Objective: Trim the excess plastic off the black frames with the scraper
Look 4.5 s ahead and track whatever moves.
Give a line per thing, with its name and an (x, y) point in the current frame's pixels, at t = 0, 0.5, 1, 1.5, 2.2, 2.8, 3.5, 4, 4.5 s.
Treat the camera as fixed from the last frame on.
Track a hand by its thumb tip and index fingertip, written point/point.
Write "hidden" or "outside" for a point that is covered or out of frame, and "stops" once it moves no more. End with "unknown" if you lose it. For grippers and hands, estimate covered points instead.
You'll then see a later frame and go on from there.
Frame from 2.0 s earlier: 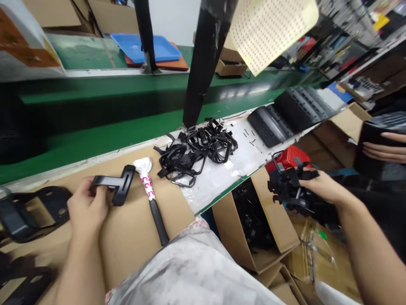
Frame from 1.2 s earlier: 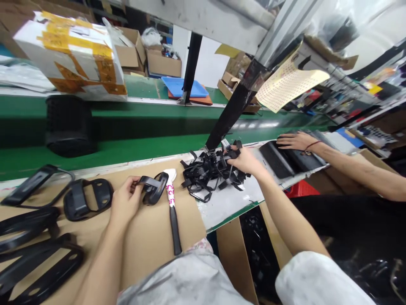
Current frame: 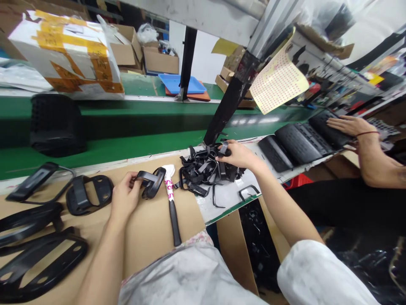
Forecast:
black plastic frame with handle: (152, 182) (151, 182) (150, 181) (147, 181) (141, 173) (135, 167) (127, 168) (139, 161) (135, 170)
curved black plastic strip: (216, 194) (216, 194) (219, 199) (218, 197) (237, 178) (196, 210) (194, 204) (135, 163) (130, 174)
right hand: (217, 158)/(219, 150) (226, 153)/(224, 148) (229, 210)/(234, 203) (228, 202)/(227, 198) (236, 196)/(238, 193) (204, 219)/(199, 218) (209, 198)/(208, 209) (146, 176)/(138, 175) (151, 181)/(140, 180)

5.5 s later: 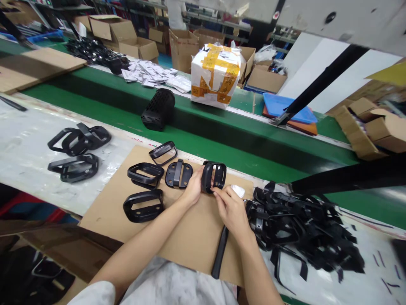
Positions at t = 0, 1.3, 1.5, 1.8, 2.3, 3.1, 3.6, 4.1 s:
black plastic frame with handle: (214, 176) (225, 194) (225, 193) (227, 194) (236, 192) (212, 187) (215, 185) (215, 185)
hammer with white-wrapped head: (226, 229) (226, 229) (226, 229) (226, 229) (226, 229) (227, 226) (237, 229) (224, 225)
left hand: (209, 167)/(212, 172) (217, 175)/(216, 184) (216, 175)/(216, 184) (218, 176)/(215, 187) (225, 194)/(212, 197) (208, 185)/(205, 190) (205, 182)/(198, 189) (204, 182)/(201, 186)
right hand: (217, 194)/(210, 189) (221, 198)/(229, 172) (221, 198)/(231, 171) (223, 202)/(230, 171) (225, 199)/(247, 173) (222, 234)/(225, 234) (231, 246)/(237, 223) (223, 243)/(224, 223)

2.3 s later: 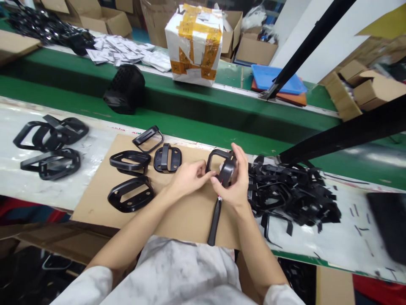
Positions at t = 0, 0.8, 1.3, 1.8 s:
black plastic frame with handle: (224, 168) (203, 168) (206, 166) (206, 165)
hammer with white-wrapped head: (219, 202) (220, 201) (229, 202) (217, 201)
left hand: (214, 172)/(202, 176) (198, 166)/(196, 171) (195, 164)/(189, 171) (195, 164)/(193, 168)
right hand: (213, 175)/(232, 146) (214, 209)/(218, 208) (223, 217)/(229, 197) (216, 215)/(217, 199)

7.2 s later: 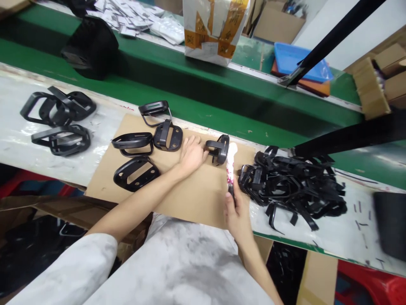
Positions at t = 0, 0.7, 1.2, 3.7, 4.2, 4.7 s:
black plastic frame with handle: (219, 149) (210, 145) (200, 158) hidden hidden hidden
hammer with white-wrapped head: (230, 180) (233, 181) (224, 185) stops
black plastic frame with handle: (133, 143) (133, 143) (133, 143) hidden hidden (189, 156)
curved black plastic strip: hidden hidden hidden (253, 177) (248, 173) (262, 155)
left hand: (206, 149)/(204, 148) (211, 139)/(207, 142) (217, 148)/(210, 149) unknown
right hand: (226, 194)/(227, 178) (231, 194)/(237, 177) (223, 196)/(221, 180) (260, 177)/(254, 177) (248, 165)/(245, 169) (281, 155)/(275, 160)

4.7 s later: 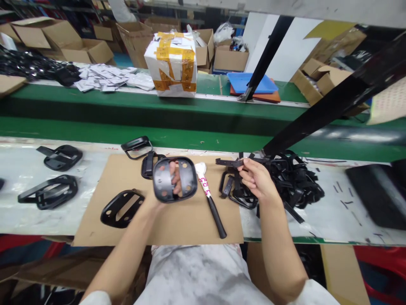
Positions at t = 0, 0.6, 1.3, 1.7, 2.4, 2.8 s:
black plastic frame with handle: (174, 179) (192, 171) (195, 173) (195, 173) (207, 182) (208, 187)
curved black plastic strip: (231, 163) (189, 170) (187, 174) (187, 175) hidden hidden
left hand: (172, 164)/(174, 170) (189, 159)/(190, 163) (190, 159)/(194, 169) (186, 155)/(191, 163) (192, 163)/(197, 172) (190, 171)/(196, 181)
right hand: (242, 159)/(243, 165) (201, 187)/(192, 185) (200, 190)/(190, 188) (199, 190)/(190, 189) (197, 193)/(211, 158) (200, 197)/(207, 163)

